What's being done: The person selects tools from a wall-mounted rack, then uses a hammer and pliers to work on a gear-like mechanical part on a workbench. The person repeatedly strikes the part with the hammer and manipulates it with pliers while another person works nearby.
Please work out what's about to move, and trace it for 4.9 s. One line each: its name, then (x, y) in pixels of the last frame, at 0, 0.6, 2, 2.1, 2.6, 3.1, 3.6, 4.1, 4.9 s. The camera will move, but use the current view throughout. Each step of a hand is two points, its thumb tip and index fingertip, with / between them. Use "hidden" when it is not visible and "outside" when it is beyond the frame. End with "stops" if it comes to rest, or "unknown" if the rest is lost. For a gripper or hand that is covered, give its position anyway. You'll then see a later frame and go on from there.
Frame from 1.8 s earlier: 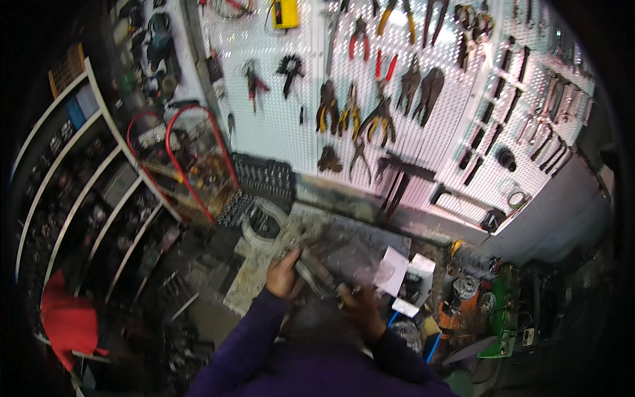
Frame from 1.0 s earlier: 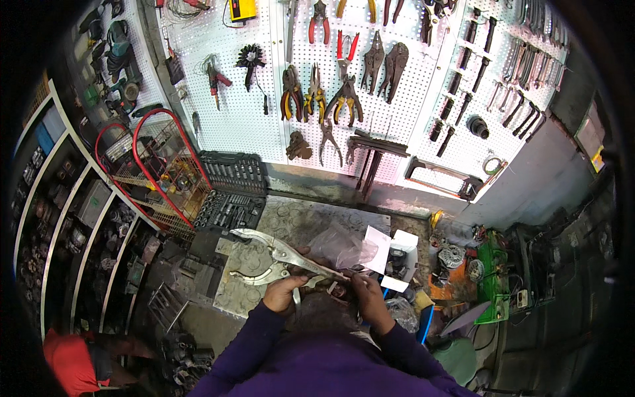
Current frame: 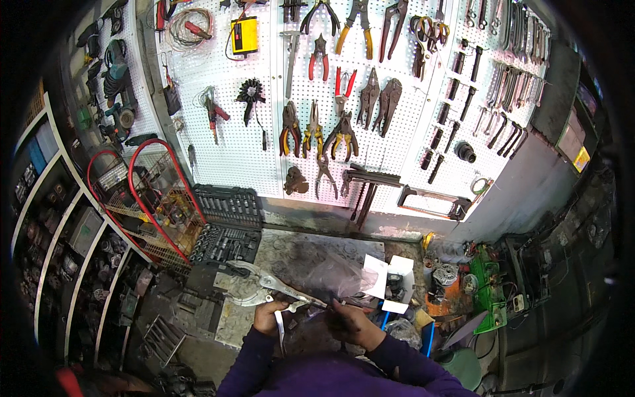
large silver curved-jaw locking pliers: (272, 286) (272, 284) (268, 291) (268, 290) (283, 284) (301, 279) (301, 274) (305, 274) (335, 279)
left hand: (283, 305)/(290, 288) (287, 303)/(293, 289) (279, 307)/(291, 296) (277, 306)/(290, 293) (288, 299)/(303, 291) (306, 284)/(310, 280) (308, 275)/(315, 274) (313, 273)/(320, 269) (359, 292)/(354, 275)
right hand: (328, 310)/(331, 309) (329, 309)/(337, 304) (326, 318)/(328, 308) (324, 310)/(321, 314) (333, 308)/(336, 310) (345, 309)/(339, 317) (355, 308)/(345, 312) (360, 304)/(349, 307) (391, 290)/(389, 292)

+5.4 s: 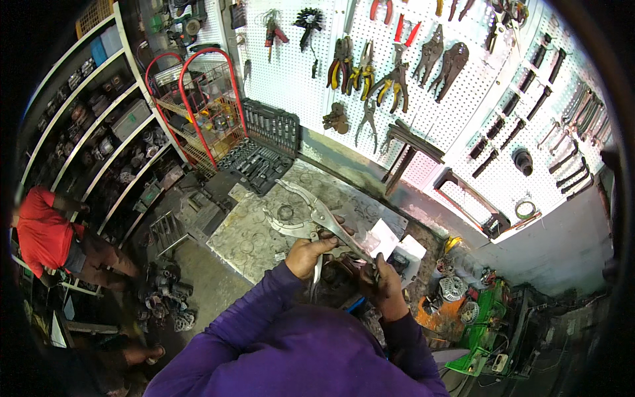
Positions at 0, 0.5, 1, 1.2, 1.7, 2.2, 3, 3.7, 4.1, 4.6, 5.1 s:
large silver curved-jaw locking pliers: (322, 218) (329, 218) (326, 222) (324, 222) (323, 220) (320, 219) (342, 217) (341, 224) (378, 204) (464, 143) (474, 109)
small dark metal sleeve: hidden hidden hidden hidden hidden hidden hidden hidden (386, 264) (462, 210) (467, 162)
left hand: (332, 240)/(337, 222) (335, 224)/(343, 221) (335, 221)/(344, 225) (336, 224)/(346, 222) (333, 247)/(341, 232) (330, 241)/(338, 225) (348, 229)/(356, 223) (348, 233)/(351, 232) (393, 214)/(395, 216) (475, 177)/(450, 151) (478, 134)/(458, 105)
right hand: (382, 254)/(369, 266) (360, 276)/(363, 275) (361, 276)/(359, 268) (367, 276)/(366, 270) (371, 265)/(361, 264) (362, 261)/(365, 256) (382, 260)/(367, 258) (364, 274)/(352, 282) (372, 264)/(371, 255) (459, 195)/(457, 194) (463, 148)/(460, 149)

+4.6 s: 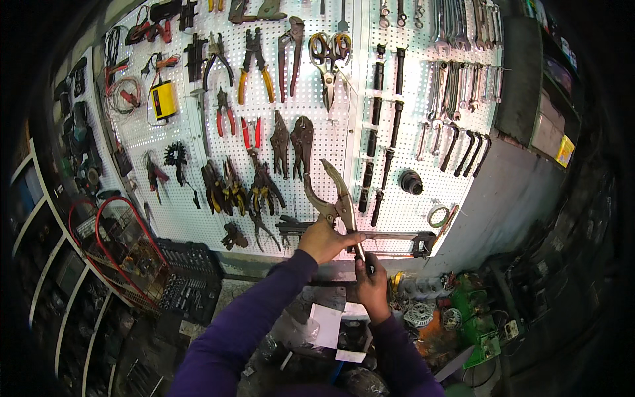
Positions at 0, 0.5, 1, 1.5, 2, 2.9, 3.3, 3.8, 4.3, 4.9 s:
large silver curved-jaw locking pliers: (340, 210) (342, 168) (336, 158) stops
small dark metal sleeve: (369, 268) (357, 220) (344, 207) (343, 208) (349, 222) (359, 248) (361, 256) (343, 212) stops
left hand: (363, 236)/(333, 224) (353, 191)/(325, 175) (344, 177)/(321, 165) (343, 178)/(319, 168) (341, 178)/(317, 167) (339, 172)/(318, 162) (341, 174)/(319, 164) stops
right hand: (358, 259)/(359, 256) (346, 211)/(347, 211) (335, 199)/(335, 202) (333, 200)/(334, 202) unknown

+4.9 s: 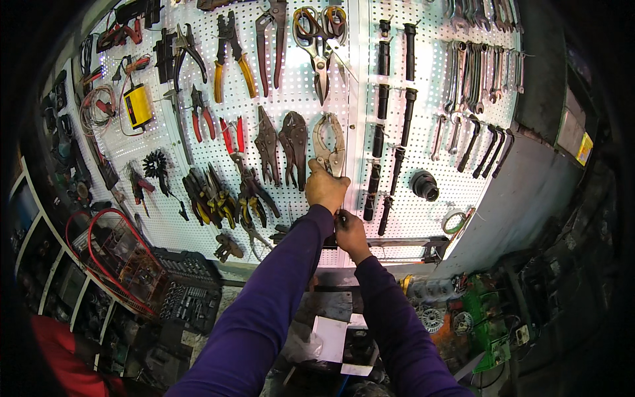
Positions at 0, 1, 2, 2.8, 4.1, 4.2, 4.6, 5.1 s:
small silver wrench: hidden hidden (436, 272) (518, 67) (503, 69) (503, 69) hidden hidden
small dark metal sleeve: (342, 219) hidden hidden (521, 88) (514, 105) (510, 123) (407, 315) (333, 378)
left hand: (344, 181)/(317, 168) (339, 176)/(316, 165) (289, 360)/(284, 354) (277, 390)/(274, 384) outside/(276, 389) outside/(277, 390) outside/(278, 394) outside
right hand: (334, 215)/(335, 214) (328, 220)/(334, 216) (425, 277)/(421, 279) (517, 92)/(519, 80) (497, 107)/(512, 103) (493, 124)/(509, 118) (396, 316)/(399, 306) (326, 385)/(326, 377)

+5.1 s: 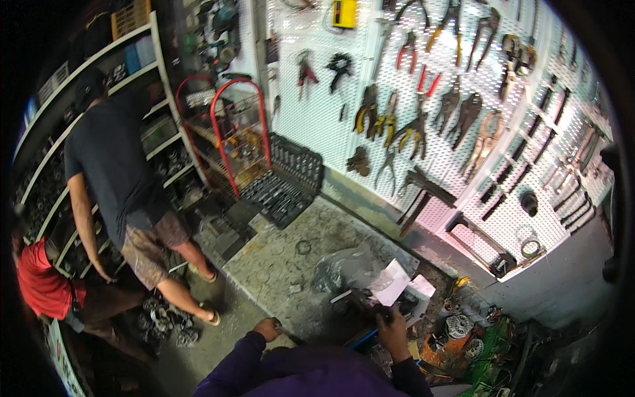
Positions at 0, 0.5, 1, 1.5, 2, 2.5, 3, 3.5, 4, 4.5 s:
small dark metal sleeve: (385, 314) (295, 329) (256, 335) hidden hidden hidden outside outside outside hidden
left hand: (281, 332)/(278, 323) (222, 388)/(226, 389) outside outside outside outside unknown
right hand: (377, 316)/(379, 310) (290, 332)/(294, 325) (254, 342)/(252, 332) (239, 342)/(241, 337) (230, 388)/(232, 383) outside outside outside outside unknown

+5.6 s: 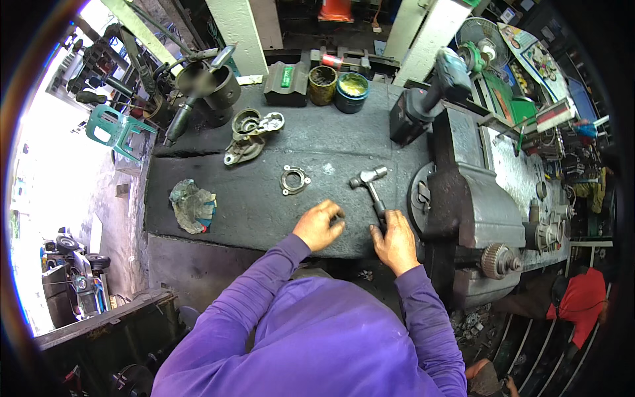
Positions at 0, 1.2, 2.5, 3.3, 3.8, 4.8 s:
ball-peen hammer: (375, 194) (391, 261) (530, 285) (536, 262) (525, 236) (548, 246)
left hand: (341, 224)/(340, 216) (342, 221)/(343, 202) (497, 256)/(501, 243) (497, 262)/(504, 237) (500, 266)/(496, 220) (499, 268)/(499, 228)
right hand: (374, 227)/(383, 216) (382, 282)/(386, 272) (544, 305)/(529, 293) (547, 284)/(533, 281) (539, 256)/(535, 253) (556, 266)/(546, 268)

